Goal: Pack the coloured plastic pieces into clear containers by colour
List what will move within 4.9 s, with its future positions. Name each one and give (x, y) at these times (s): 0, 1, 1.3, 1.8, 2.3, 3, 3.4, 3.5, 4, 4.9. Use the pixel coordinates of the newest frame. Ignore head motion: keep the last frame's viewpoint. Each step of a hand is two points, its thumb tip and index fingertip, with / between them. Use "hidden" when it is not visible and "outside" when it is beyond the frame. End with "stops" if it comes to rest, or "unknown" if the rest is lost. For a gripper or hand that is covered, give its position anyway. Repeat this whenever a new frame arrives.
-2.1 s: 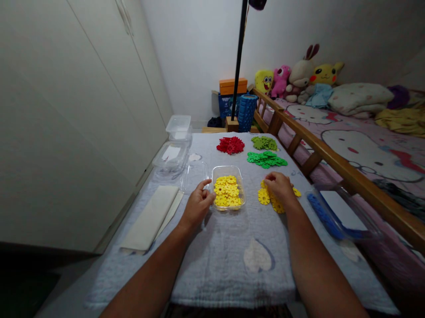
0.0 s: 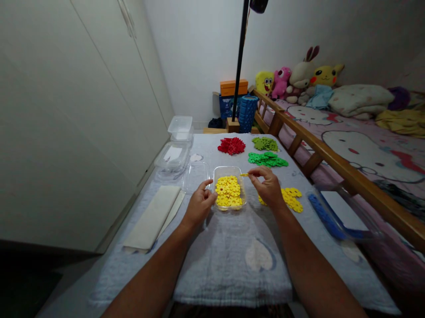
yellow plastic snowflake piece: hidden hidden hidden (270, 186) (249, 183) hidden hidden hidden hidden hidden
yellow plastic snowflake piece: hidden hidden hidden hidden hidden hidden (277, 187) (277, 187) (257, 181) hidden
right hand: (251, 175)/(248, 177) (281, 184)/(275, 179) (281, 189)/(274, 183) (273, 188)/(269, 185) (255, 179)/(253, 181) (279, 179)/(275, 176) (280, 186)/(279, 183) (278, 186)/(277, 185) (260, 179)/(260, 179) (275, 179)/(272, 177)

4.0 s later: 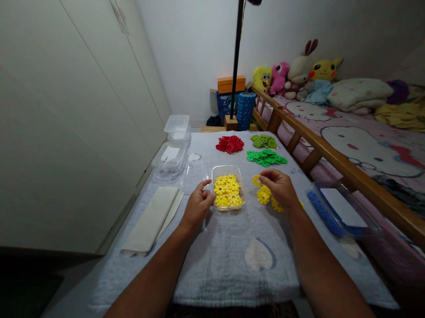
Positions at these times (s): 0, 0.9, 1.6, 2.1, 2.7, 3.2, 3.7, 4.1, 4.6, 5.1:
yellow plastic snowflake piece: hidden hidden (257, 190) (256, 189) (239, 189) hidden hidden hidden hidden hidden
yellow plastic snowflake piece: hidden hidden hidden hidden hidden (256, 189) (251, 181) (237, 181) hidden hidden
right hand: (259, 177)/(259, 178) (274, 177)/(271, 175) (260, 187)/(259, 188) (259, 183)/(258, 185) (242, 185)/(243, 189) (260, 185)/(259, 183) (255, 179)/(254, 181) (242, 180)/(242, 180) (266, 171)/(263, 171) (265, 191)/(262, 188)

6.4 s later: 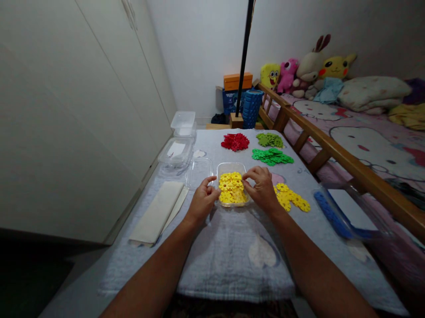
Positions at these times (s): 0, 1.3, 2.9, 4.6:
right hand: (245, 180)/(241, 181) (263, 178)/(264, 180) (274, 182)/(277, 185) unknown

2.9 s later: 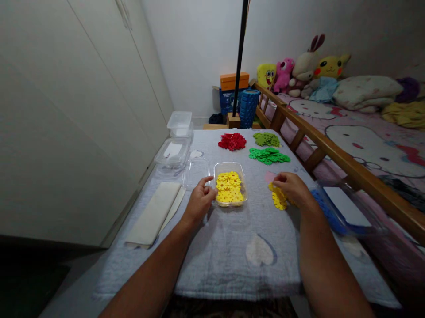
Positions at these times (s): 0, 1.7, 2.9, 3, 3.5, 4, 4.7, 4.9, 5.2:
yellow plastic snowflake piece: hidden hidden hidden hidden (280, 194) (241, 184) hidden hidden hidden

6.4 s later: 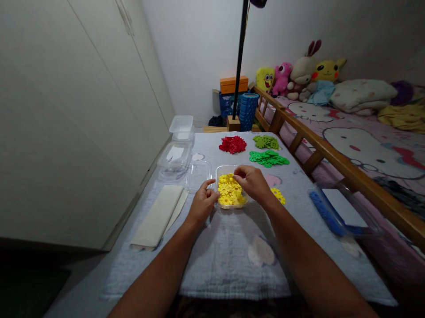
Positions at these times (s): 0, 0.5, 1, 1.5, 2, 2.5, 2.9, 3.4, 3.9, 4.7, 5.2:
yellow plastic snowflake piece: hidden hidden (274, 192) (276, 185) (244, 185) hidden hidden hidden hidden hidden hidden
yellow plastic snowflake piece: hidden hidden hidden hidden hidden hidden (268, 194) (271, 194) (242, 180) hidden hidden
right hand: (235, 177)/(233, 178) (270, 178)/(270, 179) (277, 191)/(276, 190) (277, 183)/(280, 182) (249, 182)/(249, 181) (268, 180)/(266, 182) (271, 197)/(271, 194) (272, 192)/(277, 192) (244, 178)/(245, 178) (278, 198)/(276, 194) (281, 192)/(284, 192)

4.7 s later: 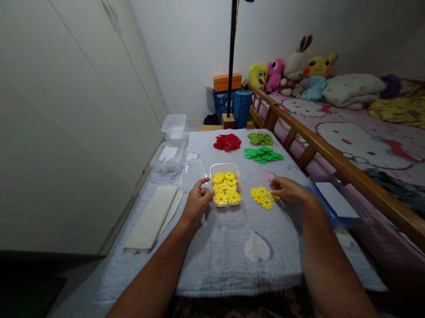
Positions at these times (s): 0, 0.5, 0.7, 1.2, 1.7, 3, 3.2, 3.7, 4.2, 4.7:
yellow plastic snowflake piece: (274, 196) (276, 191) (256, 181) (231, 180) hidden hidden hidden hidden hidden hidden
yellow plastic snowflake piece: hidden hidden hidden hidden hidden hidden (258, 200) (257, 198) (260, 195) (244, 184)
right hand: (272, 194)/(271, 190) (275, 187)/(278, 188) (258, 177)/(259, 179) (233, 176)/(230, 177) (261, 179)/(259, 178) (242, 176)/(239, 174) (257, 182)/(259, 184) (256, 196)/(257, 194) (258, 190)/(260, 191) (245, 180)/(247, 178)

